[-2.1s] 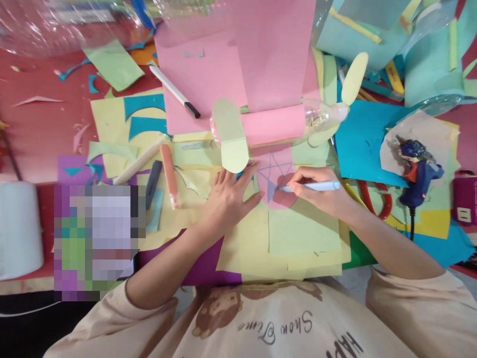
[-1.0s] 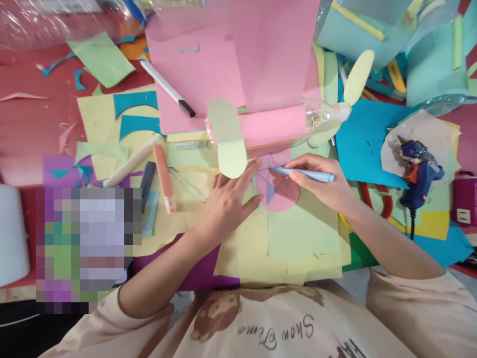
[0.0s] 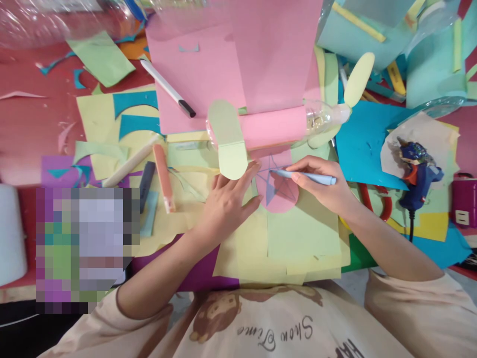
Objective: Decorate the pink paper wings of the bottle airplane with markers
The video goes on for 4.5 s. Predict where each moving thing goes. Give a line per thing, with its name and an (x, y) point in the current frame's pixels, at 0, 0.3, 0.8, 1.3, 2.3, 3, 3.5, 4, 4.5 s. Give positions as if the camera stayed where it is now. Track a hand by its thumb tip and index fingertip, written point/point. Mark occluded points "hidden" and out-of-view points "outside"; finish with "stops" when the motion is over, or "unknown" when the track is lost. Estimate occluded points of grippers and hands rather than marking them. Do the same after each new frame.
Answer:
light blue marker: (303, 176) (303, 177) (303, 186) (304, 176) (304, 177) (305, 181) (305, 185) (306, 176) (307, 183)
right hand: (291, 175)/(288, 177) (290, 178)/(288, 179) (288, 187)/(288, 191) (291, 175)/(290, 177) (291, 176)/(289, 176) (291, 181)/(289, 184) (290, 185)/(294, 193) (293, 175)/(291, 178) (292, 183)/(296, 192)

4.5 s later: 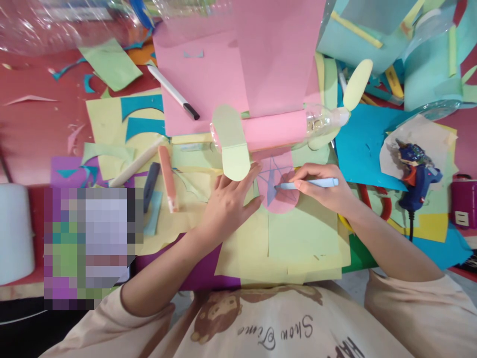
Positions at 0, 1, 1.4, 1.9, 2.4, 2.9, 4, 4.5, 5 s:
right hand: (292, 183)/(297, 192) (296, 173)/(294, 179) (294, 176)/(292, 180) (293, 176)/(291, 180) (295, 177)/(295, 186) (295, 179)/(287, 186) stops

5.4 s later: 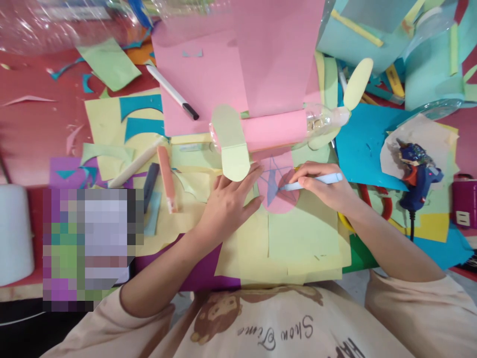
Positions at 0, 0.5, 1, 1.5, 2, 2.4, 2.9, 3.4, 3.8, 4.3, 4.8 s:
right hand: (297, 180)/(291, 189) (295, 173)/(288, 172) (294, 174)/(287, 174) (294, 175)/(288, 177) (294, 177)/(287, 179) (294, 176)/(287, 179) (295, 179)/(289, 188) (296, 179)/(290, 189) (297, 171)/(291, 174) (297, 171)/(291, 174) (295, 175)/(289, 178)

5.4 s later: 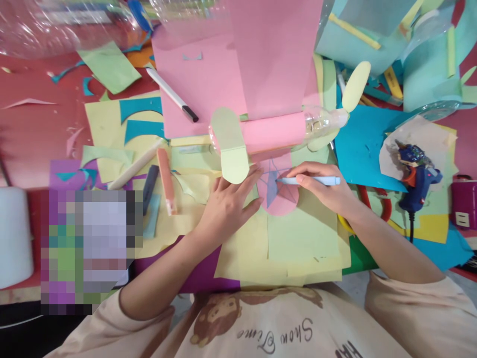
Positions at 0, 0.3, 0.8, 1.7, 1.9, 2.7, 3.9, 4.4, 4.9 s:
right hand: (295, 178)/(288, 183) (296, 179)/(290, 187) (296, 180)/(290, 188) (293, 177)/(289, 175) (291, 179)/(288, 181) (291, 180)/(291, 187) (293, 177)/(291, 183) (294, 181)/(294, 190) (294, 174)/(292, 181)

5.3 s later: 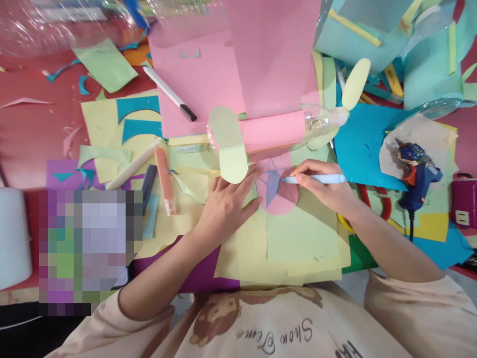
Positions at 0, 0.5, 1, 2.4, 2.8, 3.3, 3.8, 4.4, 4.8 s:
light blue marker: (313, 179) (313, 178) (315, 180) (311, 180) (305, 166) (305, 160) stops
right hand: (294, 177)/(294, 184) (295, 174)/(294, 182) (297, 178)/(298, 188) (292, 180)/(289, 180) (295, 166)/(288, 162) (290, 161)/(289, 161) stops

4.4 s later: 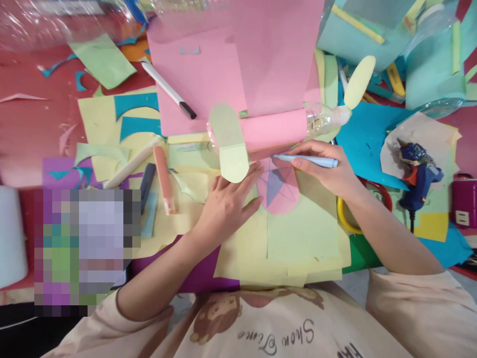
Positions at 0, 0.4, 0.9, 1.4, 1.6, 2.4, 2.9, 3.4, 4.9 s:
right hand: (291, 161)/(287, 158) (290, 162)/(286, 160) (289, 166)/(285, 166) (290, 166)/(284, 166) (288, 169)/(284, 170) (290, 164)/(286, 167) (291, 163)/(288, 164) stops

